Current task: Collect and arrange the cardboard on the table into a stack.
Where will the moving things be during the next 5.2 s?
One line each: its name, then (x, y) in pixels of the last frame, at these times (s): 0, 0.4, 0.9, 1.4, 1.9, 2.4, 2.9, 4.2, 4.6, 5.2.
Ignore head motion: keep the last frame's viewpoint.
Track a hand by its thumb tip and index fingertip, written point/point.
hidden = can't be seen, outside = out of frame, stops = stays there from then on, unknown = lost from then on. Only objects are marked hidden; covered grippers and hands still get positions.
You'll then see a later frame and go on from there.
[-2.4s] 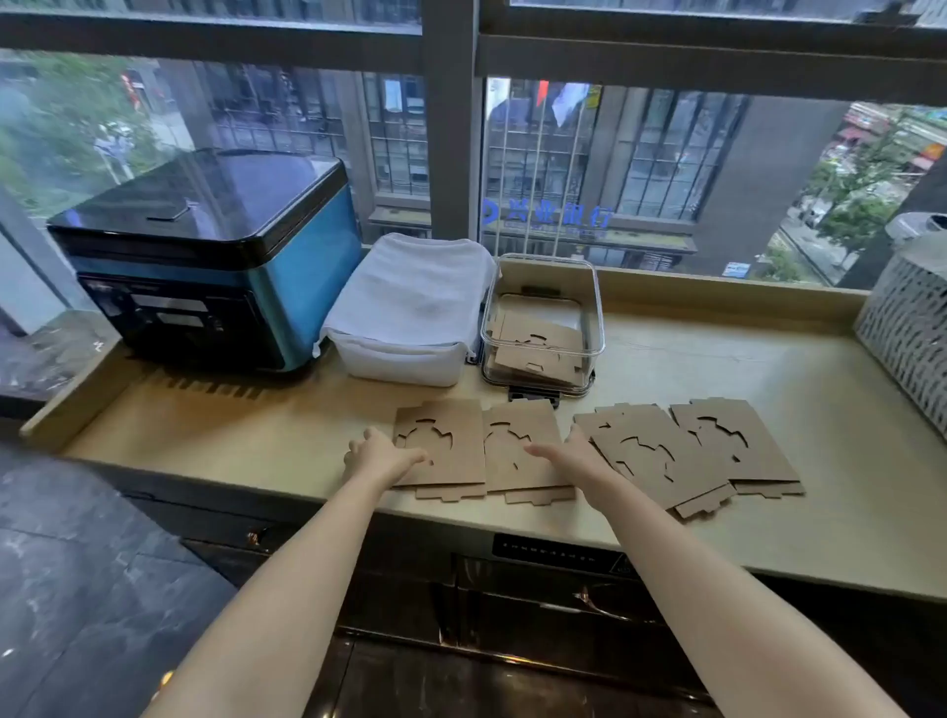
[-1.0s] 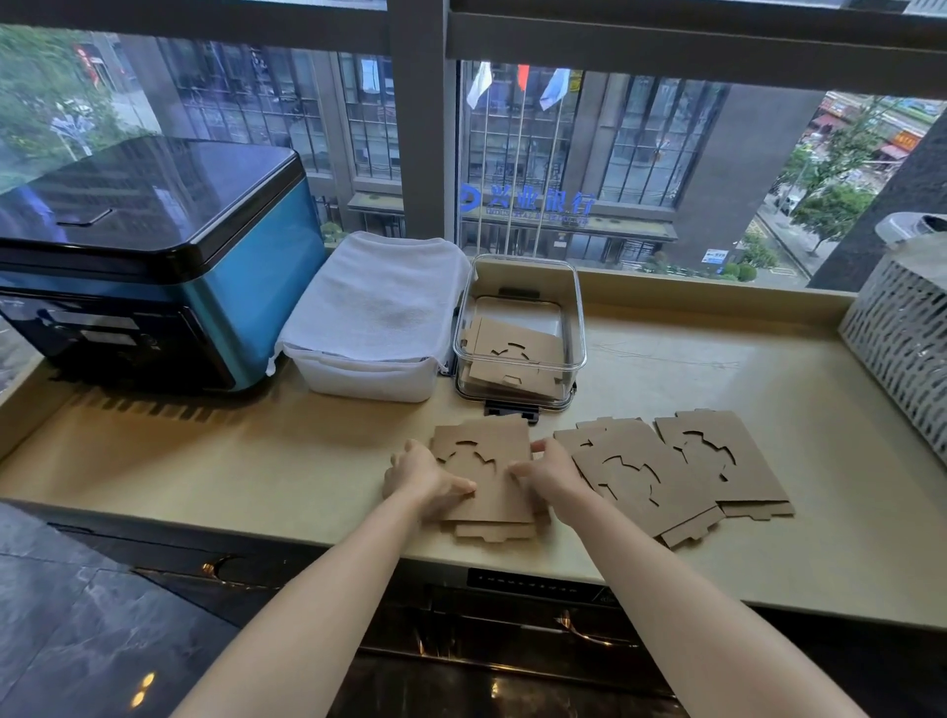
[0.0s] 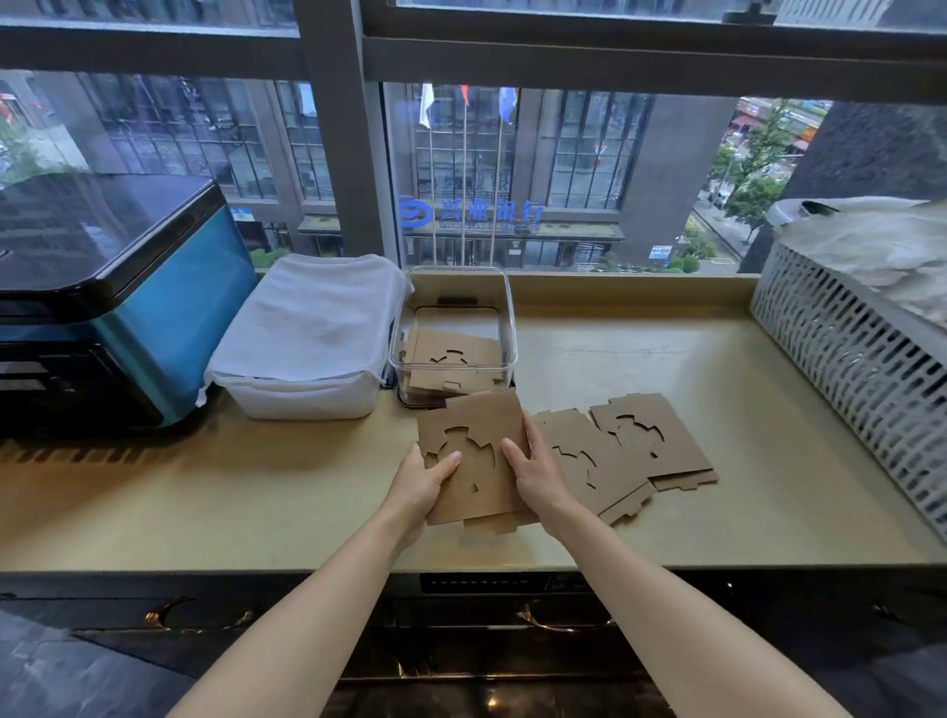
brown die-cut cardboard sheet: (473, 457) (510, 455) (473, 467) (452, 467) (433, 464) (430, 462) (458, 444) hidden hidden hidden
brown die-cut cardboard sheet: (589, 465) (589, 465) (560, 465) (536, 468) (523, 475) (525, 473) (578, 409) (537, 450) (499, 454) (491, 456)
brown die-cut cardboard sheet: (653, 438) (653, 438) (653, 438) (653, 438) (653, 438) (653, 438) (653, 438) (653, 438) (620, 441) (618, 445)
left hand: (459, 454)/(451, 443) (493, 452)/(488, 440) (455, 463)/(442, 455) (435, 464)/(424, 458) (415, 461)/(406, 456) (413, 460)/(403, 455) (442, 436)/(431, 426) (535, 434)/(523, 424) (499, 439)/(486, 428) (489, 442)/(475, 433)
right hand: (507, 435)/(516, 403) (547, 433)/(558, 410) (561, 478)/(616, 435) (525, 480)/(589, 440) (507, 482)/(576, 449) (515, 467)/(568, 451) (588, 399)/(616, 384) (575, 418)/(597, 409) (616, 446)/(673, 433) (611, 461)/(657, 446)

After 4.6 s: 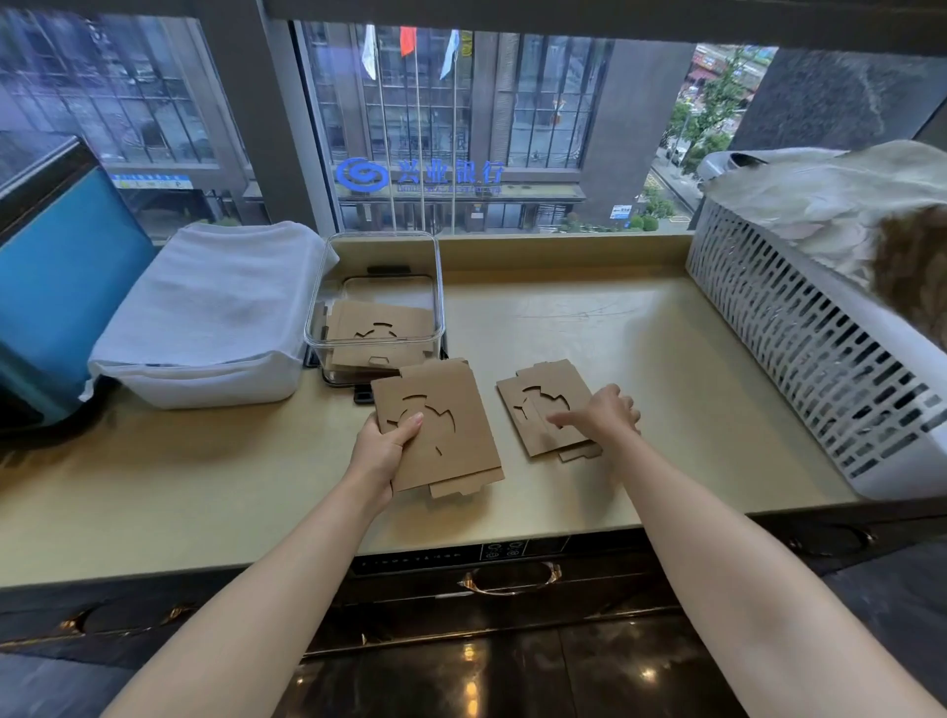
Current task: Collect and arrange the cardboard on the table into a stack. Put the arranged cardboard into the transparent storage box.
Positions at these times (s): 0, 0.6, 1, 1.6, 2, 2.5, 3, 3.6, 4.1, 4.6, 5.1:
brown die-cut cardboard sheet: (549, 409) (547, 414) (563, 376) (462, 410) (444, 412) (426, 375) (427, 332) (386, 277) (382, 285) (379, 294) (380, 309)
left hand: (423, 415)/(411, 405) (414, 419)/(401, 410) (426, 413)/(416, 407) (451, 392)/(438, 390) (435, 407)/(426, 393) (421, 383)/(408, 368) (423, 349)/(406, 332) (342, 266)/(333, 280) (355, 267)/(337, 286) (358, 286)/(336, 251) (362, 289)/(344, 281)
right hand: (547, 414)/(605, 397) (543, 429)/(590, 411) (561, 389)/(590, 385) (482, 414)/(504, 404) (463, 419)/(473, 396) (477, 385)/(502, 373) (455, 351)/(455, 328) (408, 277)/(433, 260) (403, 284)/(428, 236) (397, 298)/(416, 265) (394, 287)/(413, 278)

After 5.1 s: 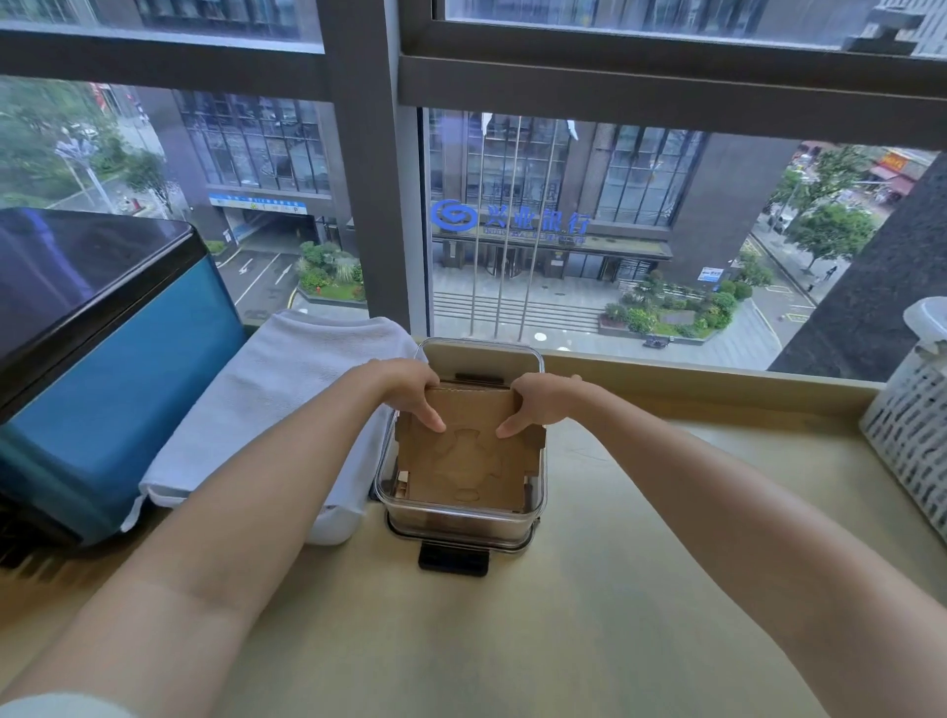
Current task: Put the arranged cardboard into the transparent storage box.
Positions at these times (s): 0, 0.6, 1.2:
brown die-cut cardboard sheet: (468, 456) (463, 464) (461, 477)
left hand: (450, 425)/(430, 407) (461, 434)/(465, 407) (466, 448)/(477, 425)
right hand: (488, 427)/(509, 409) (488, 447)/(503, 425) (495, 464)/(507, 443)

